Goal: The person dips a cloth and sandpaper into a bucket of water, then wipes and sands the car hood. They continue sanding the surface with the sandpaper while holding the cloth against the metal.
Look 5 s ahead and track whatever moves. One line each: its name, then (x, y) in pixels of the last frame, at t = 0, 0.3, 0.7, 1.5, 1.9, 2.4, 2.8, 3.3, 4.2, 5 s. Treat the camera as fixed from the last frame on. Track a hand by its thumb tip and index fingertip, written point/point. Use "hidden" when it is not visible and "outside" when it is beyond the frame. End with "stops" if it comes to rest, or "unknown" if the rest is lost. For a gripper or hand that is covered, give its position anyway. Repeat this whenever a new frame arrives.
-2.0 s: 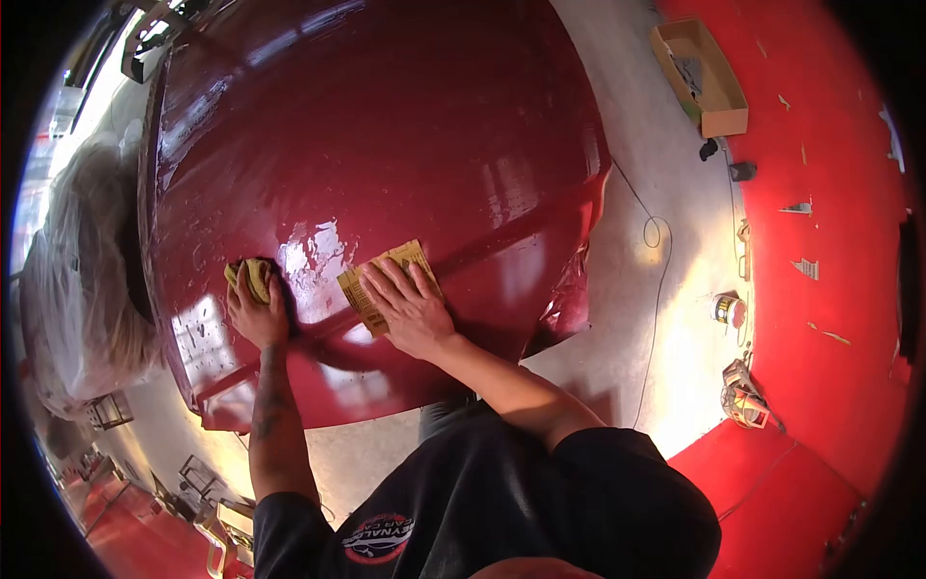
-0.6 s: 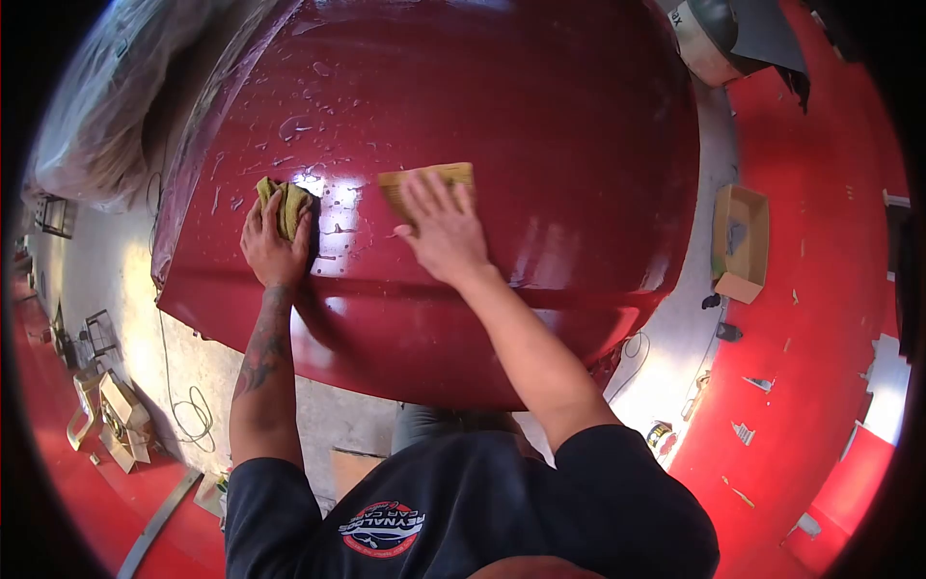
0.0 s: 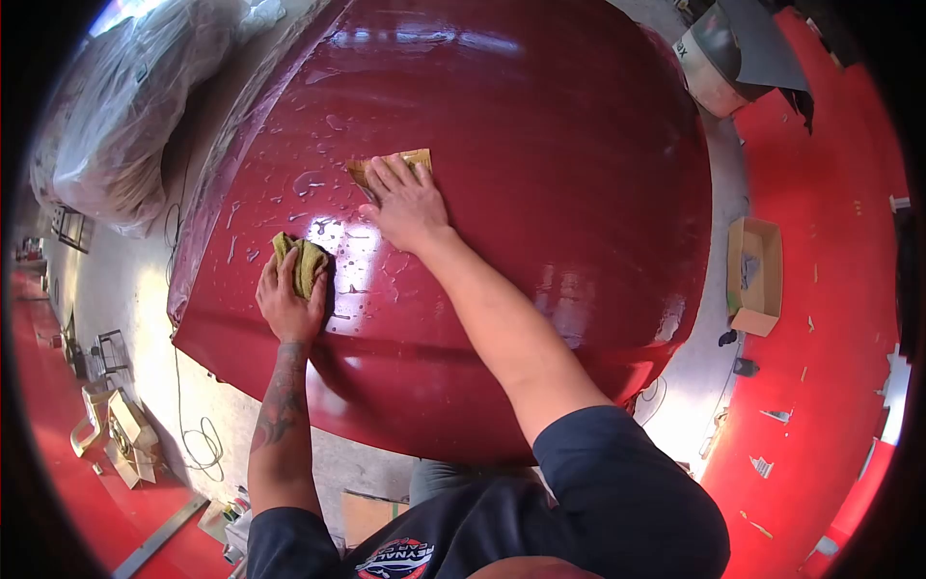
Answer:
tan sandpaper sheet: (391, 174) (683, 216) (427, 106) (505, 123) (494, 131) (665, 207) (457, 156) (392, 222) (673, 243) (520, 289)
right hand: (365, 208)/(372, 166) (657, 185)/(676, 187) (400, 130)/(409, 98) (474, 145)/(493, 113) (451, 138)/(481, 112) (637, 192)/(663, 189) (436, 183)/(449, 145) (372, 264)/(378, 214) (651, 238)/(671, 229) (478, 307)/(510, 269)

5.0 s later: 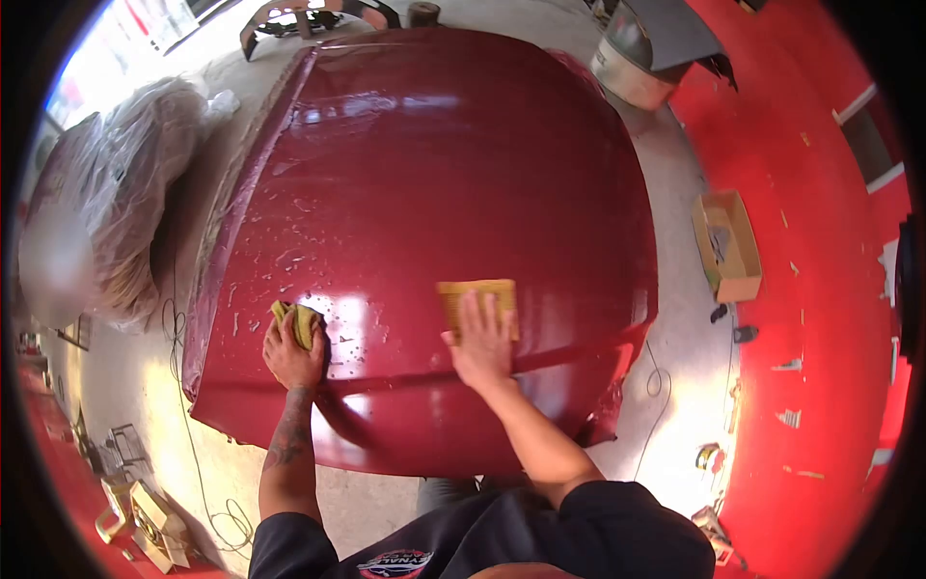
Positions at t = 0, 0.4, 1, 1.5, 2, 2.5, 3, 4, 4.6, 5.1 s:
yellow-green cloth: (298, 324) (296, 324) (336, 346) (645, 263) (495, 310) stops
tan sandpaper sheet: (479, 310) (626, 291) (643, 275) (610, 234) (605, 182) (580, 177) (613, 222) (637, 302) (645, 299) (648, 296)
left hand: (315, 329)/(289, 312) (313, 328)/(287, 308) (353, 353)/(328, 338) (642, 272)/(638, 248) (508, 318)/(484, 297) stops
right hand: (447, 332)/(467, 295) (593, 297)/(613, 279) (620, 276)/(639, 265) (601, 263)/(606, 231) (597, 198)/(598, 174) (576, 194)/(572, 167) (611, 248)/(607, 216) (627, 327)/(629, 294) (637, 321)/(640, 292) (637, 317)/(643, 289)

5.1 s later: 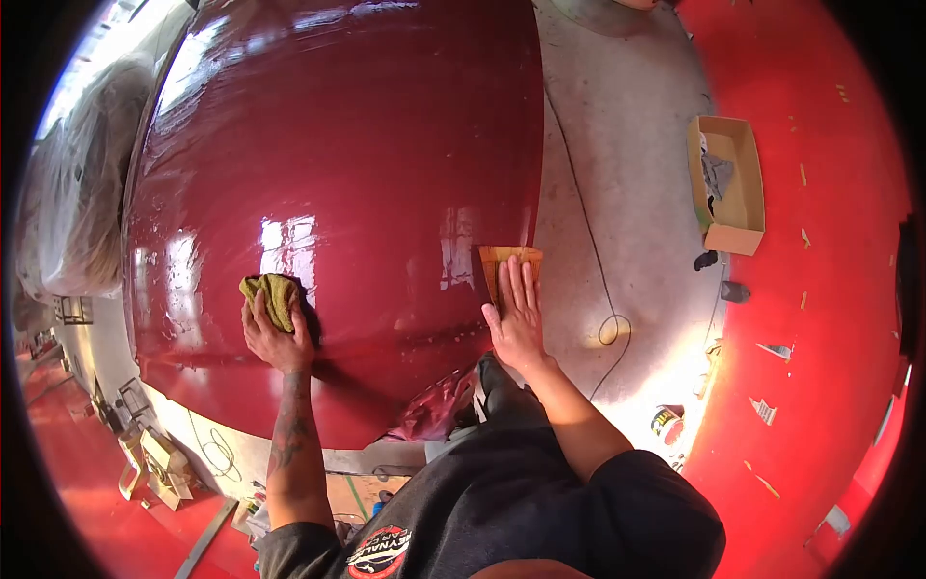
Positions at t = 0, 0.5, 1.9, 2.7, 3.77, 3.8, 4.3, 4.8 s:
yellow-green cloth: (271, 300) (271, 301) (243, 289) stops
tan sandpaper sheet: (509, 274) (465, 243) (361, 181) (350, 77) (384, 66) (391, 58) (399, 105) (435, 215)
left hand: (293, 302)/(257, 289) (291, 305)/(256, 290) (267, 293)/(232, 282) stops
right hand: (481, 305)/(504, 262) (444, 281)/(457, 229) (372, 217)/(351, 174) (339, 115)/(345, 74) (380, 111)/(382, 72) (380, 87)/(389, 52) (405, 145)/(396, 104) (441, 260)/(423, 215)

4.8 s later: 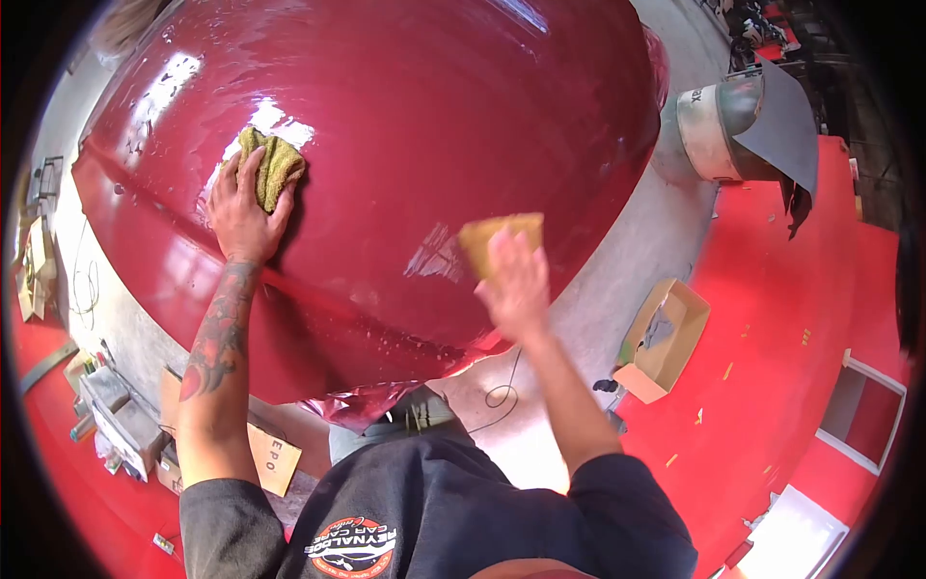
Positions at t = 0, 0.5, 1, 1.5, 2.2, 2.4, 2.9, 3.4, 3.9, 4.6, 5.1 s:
yellow-green cloth: (269, 166) (269, 168) (270, 169) (268, 168) (272, 166) (272, 166) (270, 169) (263, 169) (247, 174) (164, 212) (162, 215)
tan sandpaper sheet: (502, 246) (467, 322) (510, 328) (566, 282) (440, 337) (515, 337) (510, 326) (416, 304) (356, 236) (242, 210) (291, 240)
left hand: (286, 184)/(260, 145) (287, 184)/(262, 147) (290, 183)/(263, 146) (290, 181)/(263, 146) (293, 182)/(263, 145) (296, 177)/(264, 140) (292, 185)/(263, 150) (292, 190)/(261, 152) (271, 193)/(250, 157) (182, 218)/(159, 199) (182, 218)/(158, 198)
right hand: (478, 284)/(494, 239) (435, 354)/(459, 312) (469, 343)/(506, 318) (536, 289)/(570, 273) (407, 354)/(444, 328) (487, 337)/(519, 337) (472, 330)/(515, 318) (378, 332)/(411, 292) (332, 268)/(358, 220) (238, 247)/(239, 193) (290, 281)/(272, 225)

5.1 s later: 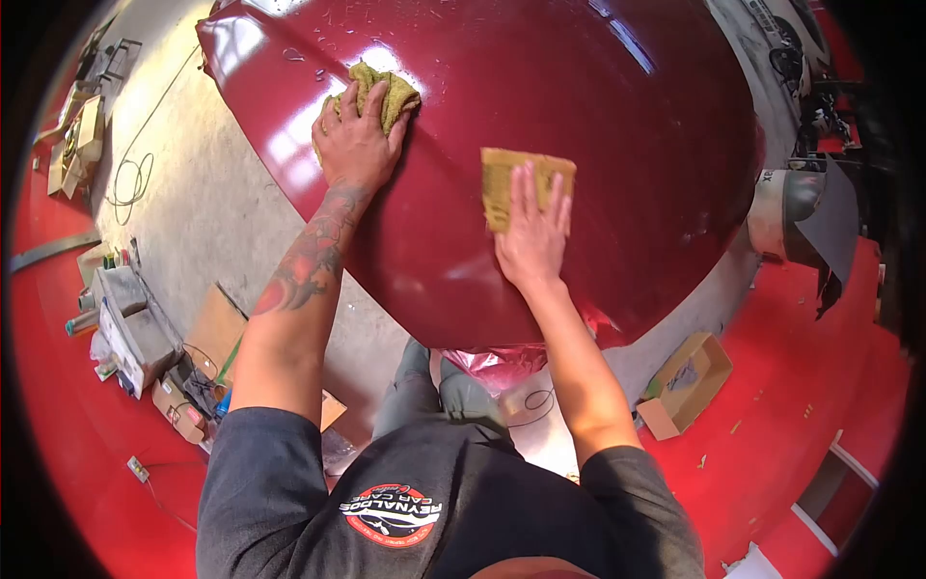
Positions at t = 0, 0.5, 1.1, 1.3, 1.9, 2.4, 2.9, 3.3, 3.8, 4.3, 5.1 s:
yellow-green cloth: (376, 101) (373, 103) (400, 69) (425, 58) (427, 56) (428, 56) (429, 56) (429, 56) (427, 54) (450, 66) (541, 122)
tan sandpaper sheet: (527, 190) (614, 287) (669, 264) (669, 251) (704, 261) (632, 97) (577, 22) (729, 223) (665, 204) (610, 290) (708, 255)
left hand: (401, 115)/(381, 81) (401, 119)/(381, 84) (424, 82)/(402, 51) (451, 71)/(431, 42) (450, 68)/(429, 42) (445, 67)/(429, 39) (444, 70)/(428, 41) (443, 66)/(427, 39) (442, 65)/(421, 38) (468, 78)/(440, 49) (551, 143)/(540, 109)
right hand: (498, 226)/(520, 168) (579, 302)/(612, 275) (645, 257)/(669, 249) (650, 232)/(676, 234) (693, 248)/(709, 251) (603, 103)/(623, 83) (542, 13)/(574, 2) (719, 209)/(735, 203) (640, 217)/(667, 195) (585, 319)/(608, 284) (695, 255)/(713, 248)

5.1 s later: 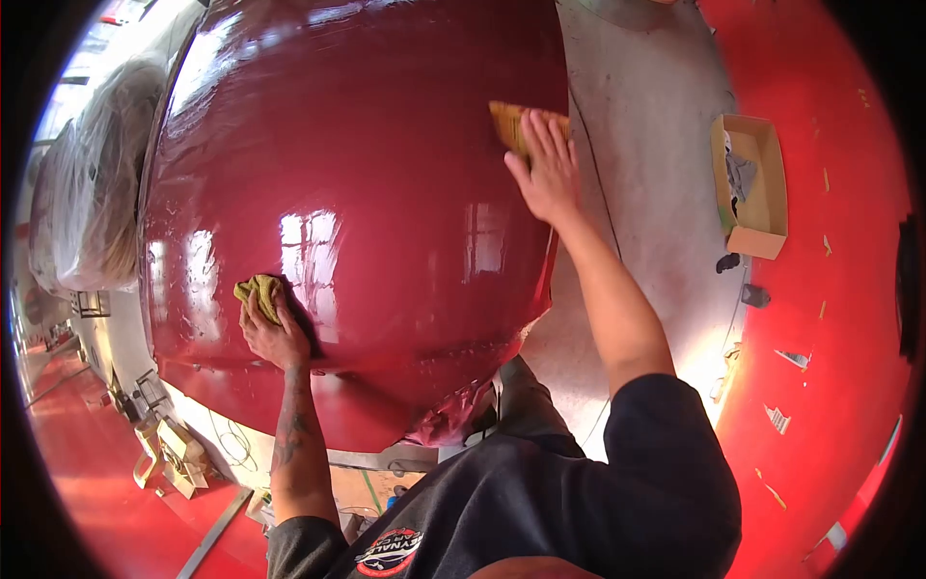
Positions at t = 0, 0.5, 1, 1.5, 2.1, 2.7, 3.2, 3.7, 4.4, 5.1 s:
yellow-green cloth: (260, 298) (260, 299) (264, 299) (244, 320) (233, 320) (155, 317) stops
tan sandpaper sheet: (528, 130) (536, 220) (540, 248) (426, 295) (302, 303) (189, 311) (184, 328) (168, 293) (168, 229) (175, 290)
left hand: (279, 296)/(253, 290) (278, 296)/(251, 291) (289, 295)/(254, 289) (262, 326)/(243, 317) (239, 328)/(223, 312) (162, 324)/(149, 313) (167, 331)/(155, 318) stops
right hand: (509, 155)/(527, 115) (518, 247)/(545, 204) (513, 285)/(537, 242) (402, 321)/(419, 283) (300, 330)/(292, 296) (194, 336)/(181, 306) (185, 353)/(175, 327) (165, 310)/(158, 283) (163, 254)/(161, 226) (180, 320)/(167, 293)

